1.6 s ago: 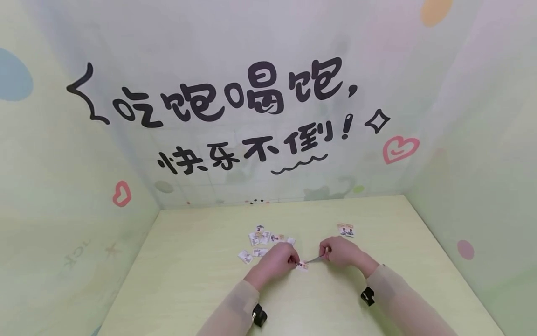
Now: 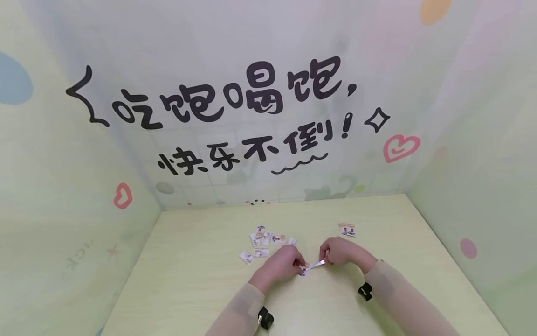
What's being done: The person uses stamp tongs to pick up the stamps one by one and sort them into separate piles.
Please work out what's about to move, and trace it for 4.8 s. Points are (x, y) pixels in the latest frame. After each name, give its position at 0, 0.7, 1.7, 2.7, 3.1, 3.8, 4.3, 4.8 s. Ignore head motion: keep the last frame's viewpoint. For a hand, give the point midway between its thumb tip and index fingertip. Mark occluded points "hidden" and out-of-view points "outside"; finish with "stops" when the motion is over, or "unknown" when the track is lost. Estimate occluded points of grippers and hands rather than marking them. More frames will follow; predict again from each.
metal stamp tongs: (319, 264) (320, 266) (318, 268) (319, 269) (320, 269) (328, 261) (338, 254) (345, 252)
orange and white stamp: (304, 270) (307, 267) (306, 267) (304, 266) (306, 267) (315, 256) (327, 249) (333, 245)
left hand: (295, 267) (295, 266) (295, 267) (294, 266) (294, 266) (275, 249) (267, 242) (267, 239)
right hand: (317, 259) (318, 267) (316, 269) (317, 269) (317, 269) (325, 264) (336, 259) (342, 256)

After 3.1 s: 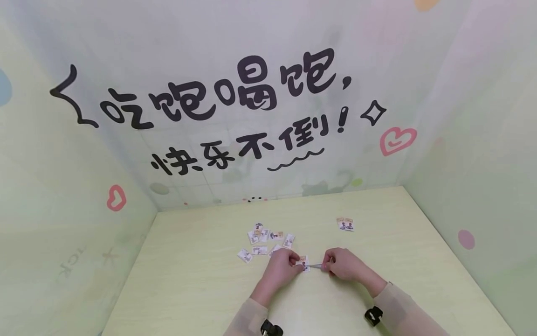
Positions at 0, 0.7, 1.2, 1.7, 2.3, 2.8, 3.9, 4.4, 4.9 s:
metal stamp tongs: (318, 266) (326, 258) (336, 251) (343, 248) (346, 247) (360, 238) (370, 244) (365, 242) (339, 235)
orange and white stamp: (304, 264) (313, 254) (324, 246) (331, 242) (334, 240) (351, 231) (355, 231) stops
left hand: (293, 263) (272, 247) (264, 240) stops
right hand: (315, 266) (323, 261) (334, 255) (341, 252) (344, 251) (357, 244) (366, 248) (360, 244) (334, 241)

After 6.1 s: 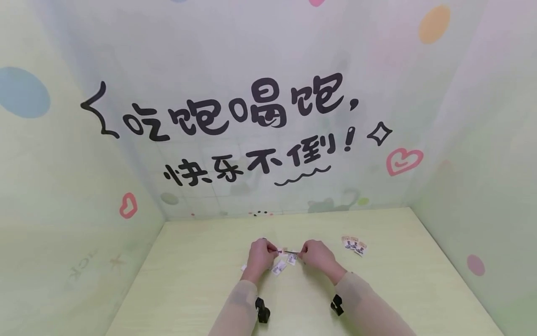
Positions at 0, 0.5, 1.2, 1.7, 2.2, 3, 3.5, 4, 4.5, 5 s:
metal stamp tongs: (293, 253) (295, 253) (300, 250) (306, 260) (316, 281) (317, 280) (315, 283) (318, 282) (318, 282) (314, 289)
orange and white stamp: (281, 252) (282, 251) (285, 249) (288, 261) (300, 287) (300, 282) (300, 280) (304, 284) stops
left hand: (269, 251) (268, 251) (266, 245) (270, 251) (288, 284) stops
right hand: (291, 255) (293, 255) (298, 254) (305, 260) (317, 276) (316, 280) (313, 282) (318, 281) (316, 282) (314, 289)

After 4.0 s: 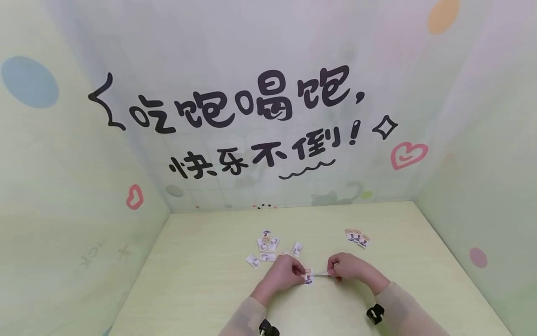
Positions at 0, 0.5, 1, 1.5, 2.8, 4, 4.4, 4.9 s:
metal stamp tongs: (322, 274) (321, 274) (318, 280) (320, 281) (320, 279) (327, 272) (339, 265) (353, 256)
orange and white stamp: (308, 276) (308, 277) (308, 276) (308, 276) (308, 276) (315, 268) (327, 258) (340, 248)
left hand: (296, 277) (296, 277) (296, 277) (296, 277) (296, 277) (292, 270) (272, 255) (256, 243)
right hand: (322, 273) (320, 274) (317, 281) (319, 281) (320, 280) (326, 275) (338, 268) (351, 261)

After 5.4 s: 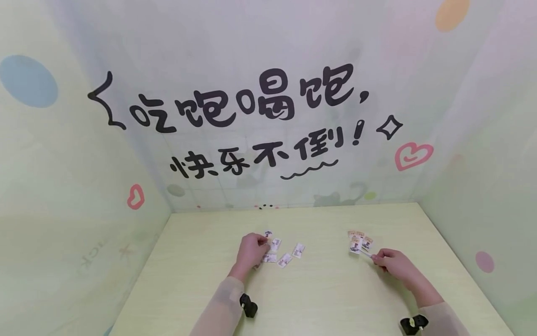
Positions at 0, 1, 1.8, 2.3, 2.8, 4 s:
metal stamp tongs: (368, 254) (381, 243) (378, 244) (379, 245) (382, 246) (304, 236)
orange and white stamp: (356, 245) (371, 233) (369, 236) stops
right hand: (365, 260) (377, 248) (376, 249) (379, 251) (380, 252) (301, 239)

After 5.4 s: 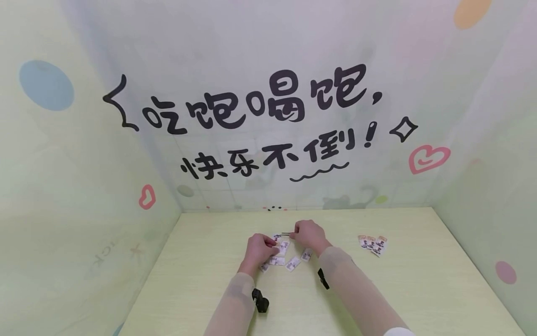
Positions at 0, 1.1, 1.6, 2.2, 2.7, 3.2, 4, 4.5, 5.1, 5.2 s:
metal stamp tongs: (288, 234) (284, 240) (286, 235) (310, 250) (328, 270) (327, 269) (334, 274) stops
orange and white stamp: (277, 239) (275, 240) (278, 235) (299, 251) (318, 275) (319, 276) (321, 273) (320, 276) stops
left hand: (269, 247) (269, 246) (269, 245) (281, 248) (304, 269) (305, 271) (307, 272) (307, 270) (307, 278) (307, 278)
right hand: (283, 237) (282, 241) (283, 238) (309, 251) (326, 267) (326, 268) (333, 274) (333, 271) (332, 267) (332, 267)

